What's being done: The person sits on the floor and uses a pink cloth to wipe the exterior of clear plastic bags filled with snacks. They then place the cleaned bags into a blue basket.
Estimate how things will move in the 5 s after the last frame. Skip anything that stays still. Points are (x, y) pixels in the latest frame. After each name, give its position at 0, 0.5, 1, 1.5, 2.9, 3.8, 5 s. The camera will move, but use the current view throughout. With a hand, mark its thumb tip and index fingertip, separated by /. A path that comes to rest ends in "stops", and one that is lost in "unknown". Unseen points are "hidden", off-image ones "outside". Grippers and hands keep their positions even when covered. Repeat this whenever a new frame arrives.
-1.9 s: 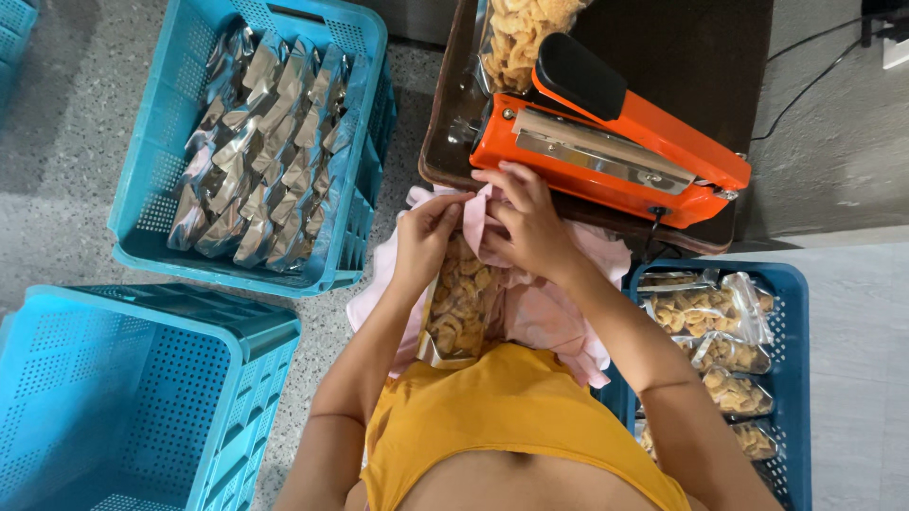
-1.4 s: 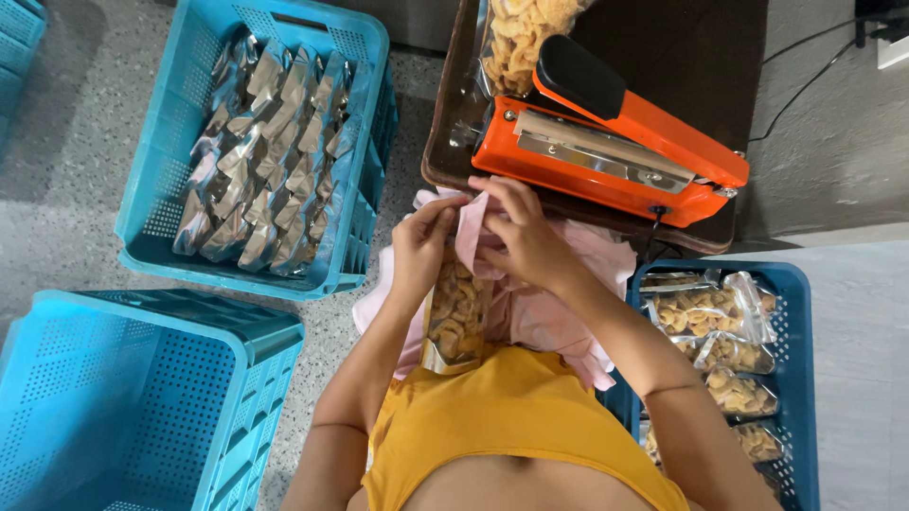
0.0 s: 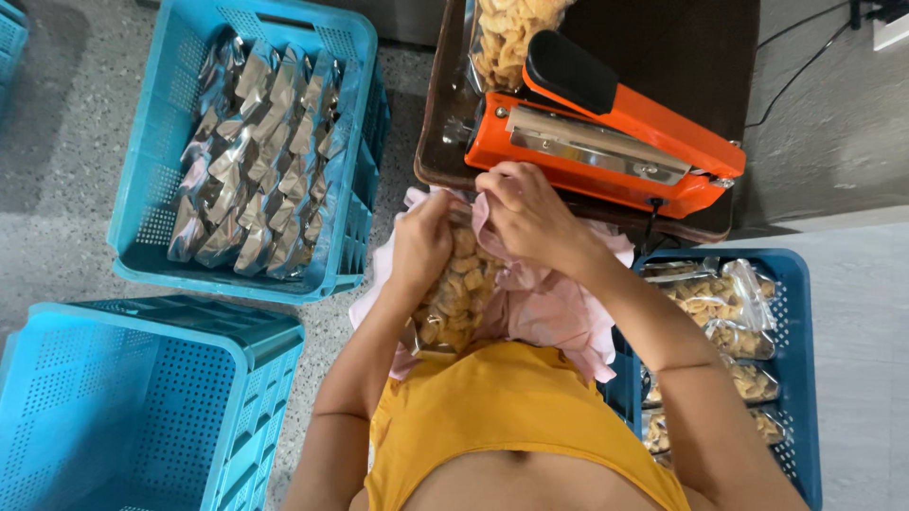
pink cloth: (543, 295) (544, 277) (523, 261) (526, 254) (511, 274) (504, 273) (519, 259)
clear snack bag with foil back: (454, 281) (461, 249) (458, 283) (434, 225) (431, 198) (413, 108) (528, 3)
left hand: (441, 214)/(453, 202) (399, 167)/(411, 173) (473, 224)/(453, 199) (464, 260)/(427, 231) (395, 200)/(403, 162) (383, 126)/(376, 71) outside
right hand: (494, 218)/(492, 199) (504, 255)/(514, 219) (479, 251)/(490, 202) (471, 261)/(487, 211) (469, 296)/(493, 259) (441, 271)/(454, 228) (448, 260)/(455, 218)

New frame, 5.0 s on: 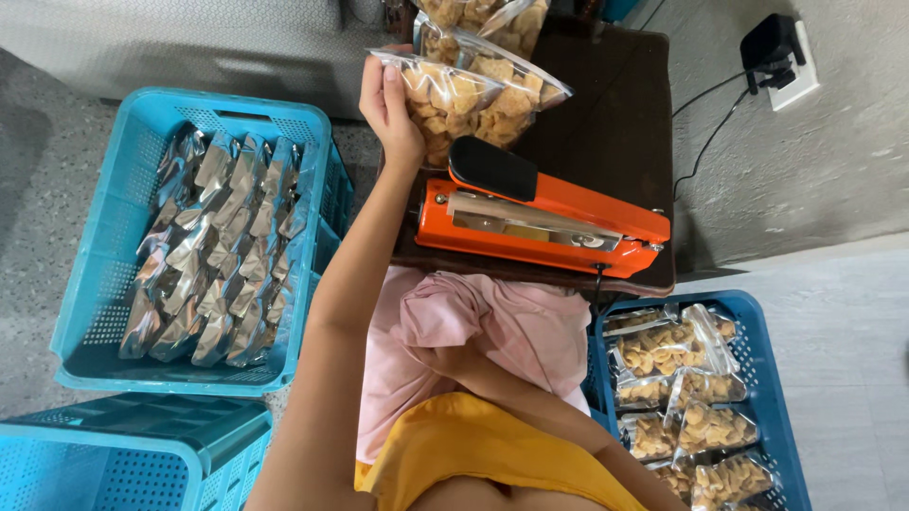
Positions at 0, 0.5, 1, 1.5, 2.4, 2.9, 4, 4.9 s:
pink cloth: (469, 326) (452, 327) (433, 331) (432, 334) (501, 366) (500, 347) (499, 324) (499, 341)
clear snack bag with foil back: hidden hidden (271, 275) (265, 263) (427, 356) (424, 347) (430, 353) (437, 359)
left hand: (389, 72)/(406, 55) (366, 93)/(349, 75) (308, 238)/(276, 225) (258, 244)/(259, 243) (422, 293)/(420, 281) (402, 279)/(404, 274) (437, 280)/(440, 264) (447, 282)/(462, 276)
right hand: (400, 334)/(403, 293) (397, 333)/(400, 292) (389, 333)/(393, 293) (388, 336)/(392, 295) (474, 349)/(475, 305) (488, 333)/(489, 288) (477, 311)/(462, 271) (489, 312)/(477, 287)

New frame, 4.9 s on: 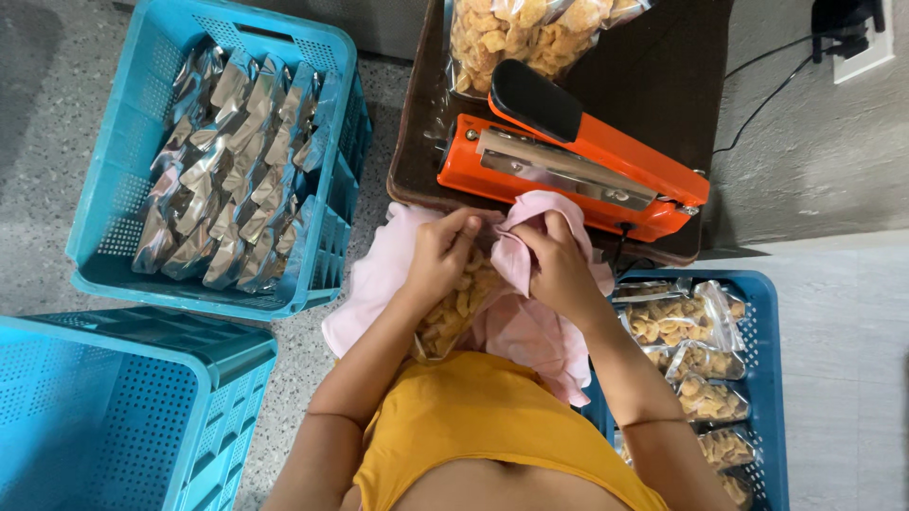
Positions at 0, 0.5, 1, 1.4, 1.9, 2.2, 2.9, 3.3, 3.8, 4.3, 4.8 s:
pink cloth: (523, 284) (519, 289) (516, 287) (518, 301) (520, 307) (519, 306) (533, 284) (508, 275) (522, 274) (519, 293) (513, 281)
clear snack bag with foil back: (457, 295) (451, 291) (450, 299) (454, 299) (459, 307) (448, 296) (497, 292) (489, 277) (482, 233) (438, 197) (438, 203)
left hand: (477, 217)/(493, 212) (461, 217)/(479, 212) (454, 235)/(461, 224) (454, 236)/(464, 229) (467, 239)/(475, 232) (439, 217)/(441, 216) (481, 231)/(467, 200) (528, 319)/(492, 238) (523, 309)/(477, 216) (392, 236)/(406, 175) (390, 212)/(423, 186)
right hand: (515, 254)/(507, 226) (519, 254)/(514, 231) (500, 253)/(496, 215) (507, 252)/(500, 231) (500, 253)/(495, 228) (518, 264)/(514, 245) (522, 261)/(533, 215) (486, 281)/(516, 220) (470, 281)/(513, 216) (492, 269)/(522, 216) (463, 328)/(461, 284)

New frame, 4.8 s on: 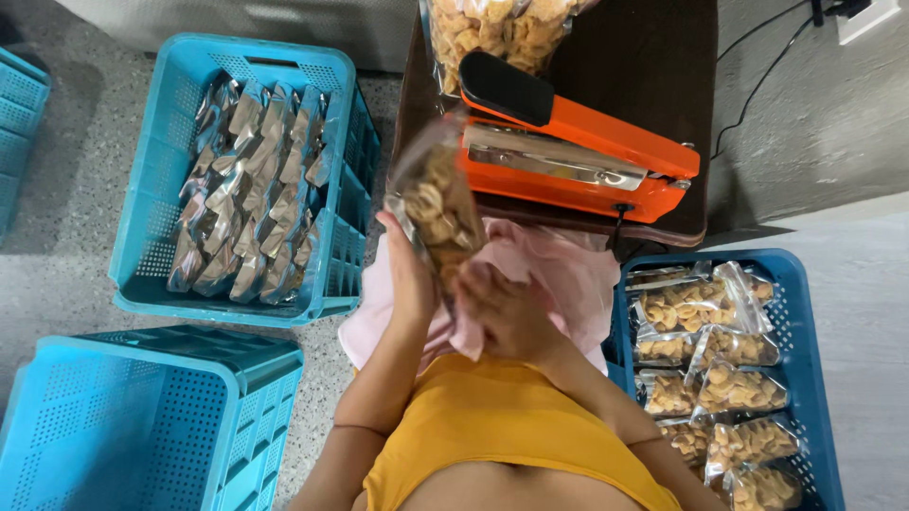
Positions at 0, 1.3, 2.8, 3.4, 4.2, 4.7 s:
pink cloth: (511, 277) (489, 282) (497, 273) (491, 270) (503, 270) (528, 287)
clear snack bag with foil back: (438, 210) (374, 140) (489, 45) stops
clear snack bag with foil back: hidden hidden hidden (314, 197) (380, 277) (459, 308)
left hand: (387, 219)/(419, 194) (321, 162)/(329, 139) (401, 27)/(379, 3) (338, 177)/(319, 176) (461, 274)/(448, 261) (464, 227)/(452, 234)
right hand: (467, 327)/(459, 282) (471, 295)/(492, 218) (538, 250)/(556, 214) (529, 248)/(539, 217) (480, 290)/(471, 263) (530, 261)/(521, 240)

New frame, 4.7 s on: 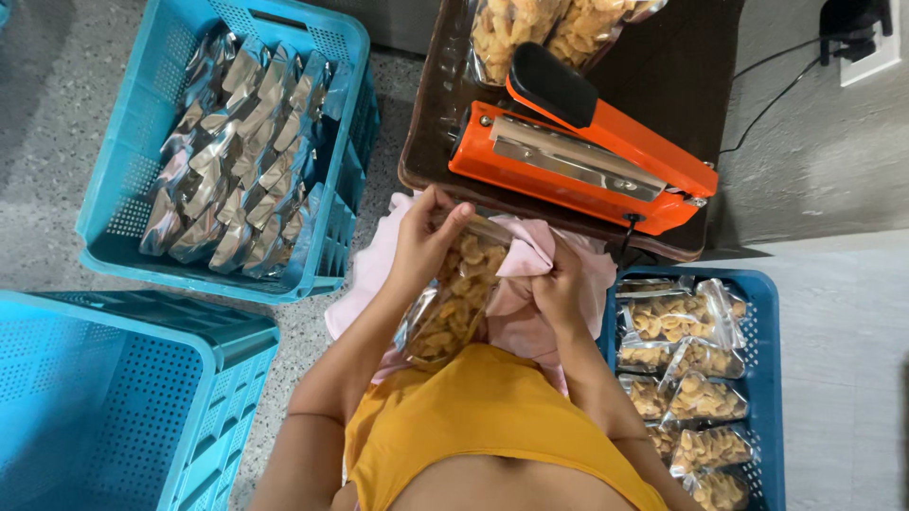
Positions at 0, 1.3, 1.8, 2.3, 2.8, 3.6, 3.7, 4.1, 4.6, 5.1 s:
pink cloth: (525, 277) (516, 279) (517, 281) (518, 288) (514, 290) (543, 273) (551, 276) (509, 259) (491, 237) (507, 274)
clear snack bag with foil back: (454, 291) (449, 292) (441, 291) (447, 297) (428, 277) (477, 264) (473, 253) (463, 176) (442, 194) (410, 174)
left hand: (470, 209)/(455, 215) (449, 222)/(463, 213) (427, 216)/(445, 207) (452, 228)/(464, 212) (414, 218)/(427, 203) (433, 169)/(446, 174) (421, 162)/(433, 159) (449, 216)/(452, 177) (446, 265)/(445, 206) (379, 205)/(405, 171)
right hand: (530, 251)/(525, 229) (498, 247)/(497, 230) (493, 247)/(499, 225) (468, 241)/(476, 196) (483, 234)/(490, 209) (511, 264)/(523, 214) (493, 271)/(509, 218) (465, 297)/(464, 258) (460, 240)/(486, 189) (484, 265)/(501, 218)

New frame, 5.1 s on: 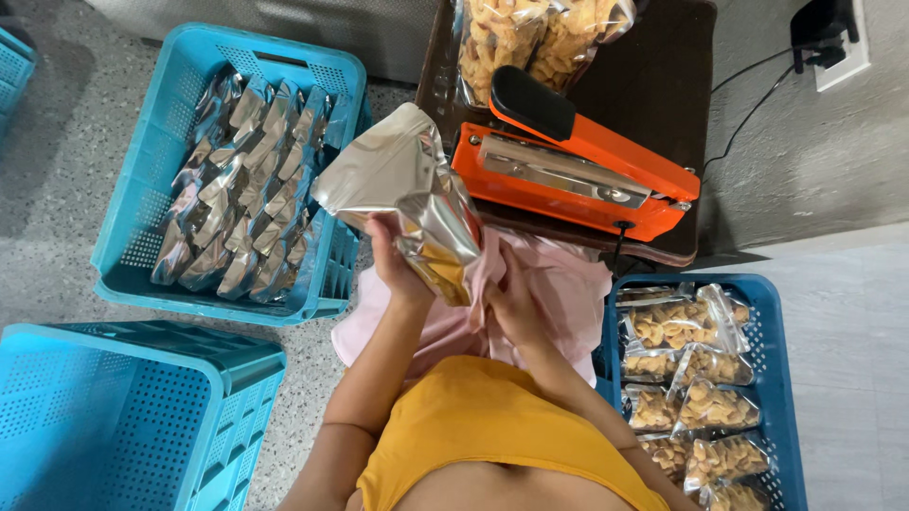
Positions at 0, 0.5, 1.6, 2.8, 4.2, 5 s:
pink cloth: (504, 291) (498, 282) (498, 287) (476, 290) (471, 285) (472, 274)
clear snack bag with foil back: (405, 199) (407, 232) (423, 222) (469, 72) (489, 66) (489, 66)
left hand: (376, 230)/(400, 196) (355, 223)/(369, 184) (399, 248)/(400, 199) (442, 52)/(450, 34) (343, 149)/(323, 138) (326, 128)/(322, 133)
right hand: (481, 283)/(497, 237) (448, 327)/(455, 308) (440, 292)/(475, 227) (470, 267)/(472, 235) (459, 255)/(460, 238) (470, 244)/(470, 234)

